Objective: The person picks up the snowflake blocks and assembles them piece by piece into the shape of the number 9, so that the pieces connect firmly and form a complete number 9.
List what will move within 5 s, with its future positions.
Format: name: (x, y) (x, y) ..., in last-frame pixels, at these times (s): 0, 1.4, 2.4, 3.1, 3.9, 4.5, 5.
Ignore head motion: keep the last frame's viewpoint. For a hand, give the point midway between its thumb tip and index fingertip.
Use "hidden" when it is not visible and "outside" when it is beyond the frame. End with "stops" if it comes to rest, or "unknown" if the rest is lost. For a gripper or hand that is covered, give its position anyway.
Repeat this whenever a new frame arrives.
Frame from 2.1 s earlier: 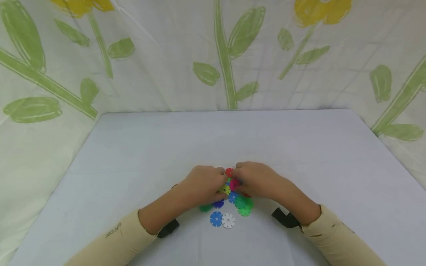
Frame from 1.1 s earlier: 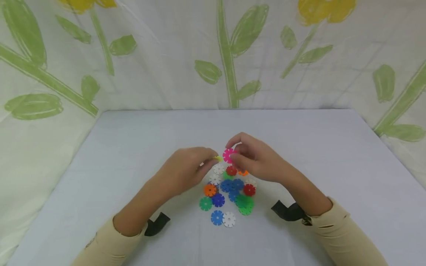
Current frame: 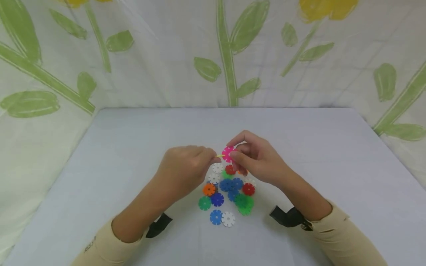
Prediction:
yellow snowflake block: (219, 156) (208, 166) (201, 159) (200, 158) (204, 160) stops
pink snowflake block: (228, 154) (218, 164) (212, 157) (211, 157) (216, 160) stops
dark blue snowflake block: (217, 199) (217, 199) (216, 201) (227, 174) (230, 157) stops
right hand: (227, 153) (221, 159) (212, 204) (224, 178) (225, 165) stops

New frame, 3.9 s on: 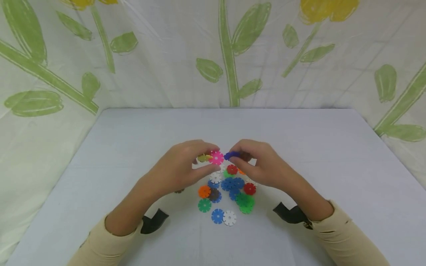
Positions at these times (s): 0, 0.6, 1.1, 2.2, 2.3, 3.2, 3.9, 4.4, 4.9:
yellow snowflake block: (205, 157) (206, 158) (205, 158) (209, 161) (210, 161) (206, 161) (214, 174) stops
pink snowflake block: (217, 158) (218, 158) (216, 159) (222, 162) (222, 162) (220, 165) (219, 170) (213, 166) (213, 165)
dark blue snowflake block: (231, 155) (231, 155) (230, 157) (234, 159) (235, 159) (231, 159) (223, 158) (217, 155) (215, 154)
left hand: (215, 161) (215, 162) (216, 162) (221, 165) (222, 167) (221, 166) (219, 164) (213, 159) (211, 157)
right hand: (226, 163) (226, 163) (224, 164) (228, 166) (228, 167) (226, 167) (222, 162) (233, 165) (240, 173)

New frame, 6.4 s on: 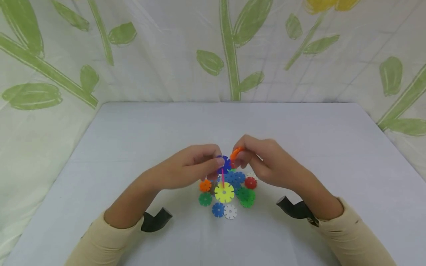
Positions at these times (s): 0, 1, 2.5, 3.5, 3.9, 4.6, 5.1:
yellow snowflake block: (224, 193) (217, 199) hidden (199, 187) (192, 177) (197, 181) (199, 183)
pink snowflake block: (223, 179) (219, 184) (211, 182) (201, 180) (195, 170) (200, 175) (206, 173)
dark blue snowflake block: (223, 164) (224, 170) (222, 173) (212, 169) (203, 157) (209, 164) (211, 165)
orange snowflake block: (236, 153) (234, 161) (233, 173) (224, 164) (217, 154) (221, 161) (223, 161)
orange snowflake block: (205, 185) hidden hidden hidden (234, 152) (233, 158) (234, 159)
left hand: (217, 169) (218, 173) (219, 172) (204, 167) (198, 159) (203, 165) (206, 165)
right hand: (234, 159) (234, 164) (202, 183) (211, 173) (229, 161) stops

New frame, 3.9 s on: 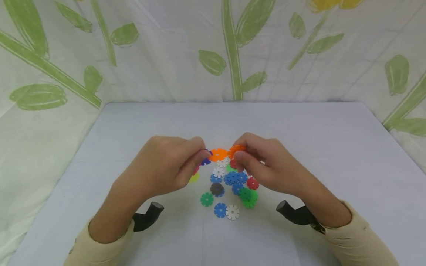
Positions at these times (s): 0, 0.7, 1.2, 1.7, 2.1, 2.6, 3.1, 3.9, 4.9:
yellow snowflake block: (194, 177) (199, 181) (201, 183) (214, 184) (214, 193) (202, 190) (203, 192) (200, 203) (200, 214)
pink snowflake block: (196, 170) (202, 175) (208, 173) (214, 172) (211, 184) (198, 181) (199, 183) (197, 189) (198, 199)
dark blue snowflake block: (205, 157) (211, 164) (212, 165) (215, 159) (209, 173) (193, 170) (195, 170) (192, 175) (196, 185)
orange snowflake block: (218, 154) (223, 161) (225, 161) (223, 153) (215, 165) (199, 161) (200, 161) (199, 163) (204, 174)
orange snowflake block: (236, 152) (235, 158) (236, 159) (231, 143) (222, 154) (206, 149) (207, 148) (206, 151) (214, 161)
brown snowflake block: (217, 189) (217, 189) (217, 189) (217, 189) (217, 189) (217, 189) (217, 187) (226, 162) (229, 159)
left hand: (199, 159) (205, 165) (207, 165) (208, 163) (213, 154) (203, 150) (202, 150) (200, 154) (208, 164)
right hand: (231, 161) (232, 162) (233, 162) (235, 149) (223, 159) (213, 174) (213, 193) (219, 168) (225, 164)

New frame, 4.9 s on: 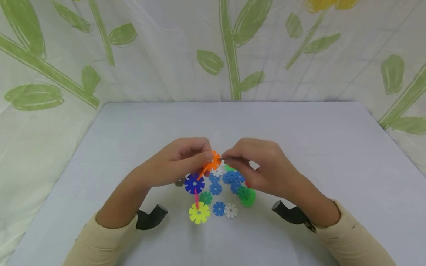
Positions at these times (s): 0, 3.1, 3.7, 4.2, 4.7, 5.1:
dark blue snowflake block: (194, 184) (193, 173) (183, 167) (178, 157) stops
orange snowflake block: (202, 173) (202, 171) (190, 167) (185, 157) stops
orange snowflake block: (212, 160) (206, 165) (199, 161) (194, 149) (197, 153) (196, 153)
brown snowflake block: (227, 157) (222, 166) (215, 162) (208, 151) (211, 154) (209, 154)
brown snowflake block: (180, 182) hidden hidden (226, 156) (228, 157) (228, 153)
left hand: (206, 163) (222, 173) (215, 168) (210, 156) (213, 159) (211, 159)

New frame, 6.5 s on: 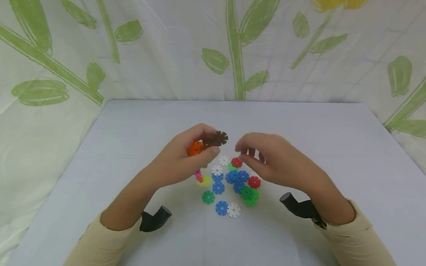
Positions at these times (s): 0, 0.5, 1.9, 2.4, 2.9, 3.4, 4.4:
yellow snowflake block: (205, 180) (206, 184) (210, 188) (209, 188) (214, 179) (223, 175) (223, 173)
pink snowflake block: (199, 176) (198, 178) (202, 183) (201, 182) (206, 176) (215, 172) (214, 172)
dark blue snowflake block: hidden (191, 170) (194, 176) (193, 175) (198, 170) (207, 167) (210, 169)
orange snowflake block: (192, 152) hidden (194, 169) (193, 168) (198, 166) (205, 164) hidden
orange snowflake block: (198, 148) (188, 145) (199, 159) (198, 159) (201, 159) hidden hidden
brown snowflake block: (220, 138) (214, 138) (217, 144) (215, 143) (217, 144) (221, 145) (223, 153)
red snowflake block: (254, 182) (254, 182) (251, 176) (245, 181) (240, 174) (236, 147) (231, 151)
left hand: (217, 146) (211, 141) (214, 145) (212, 144) (214, 146) (216, 147) (219, 156)
right hand: (235, 158) (251, 181) (250, 175) (244, 180) (237, 178) (234, 147) (228, 153)

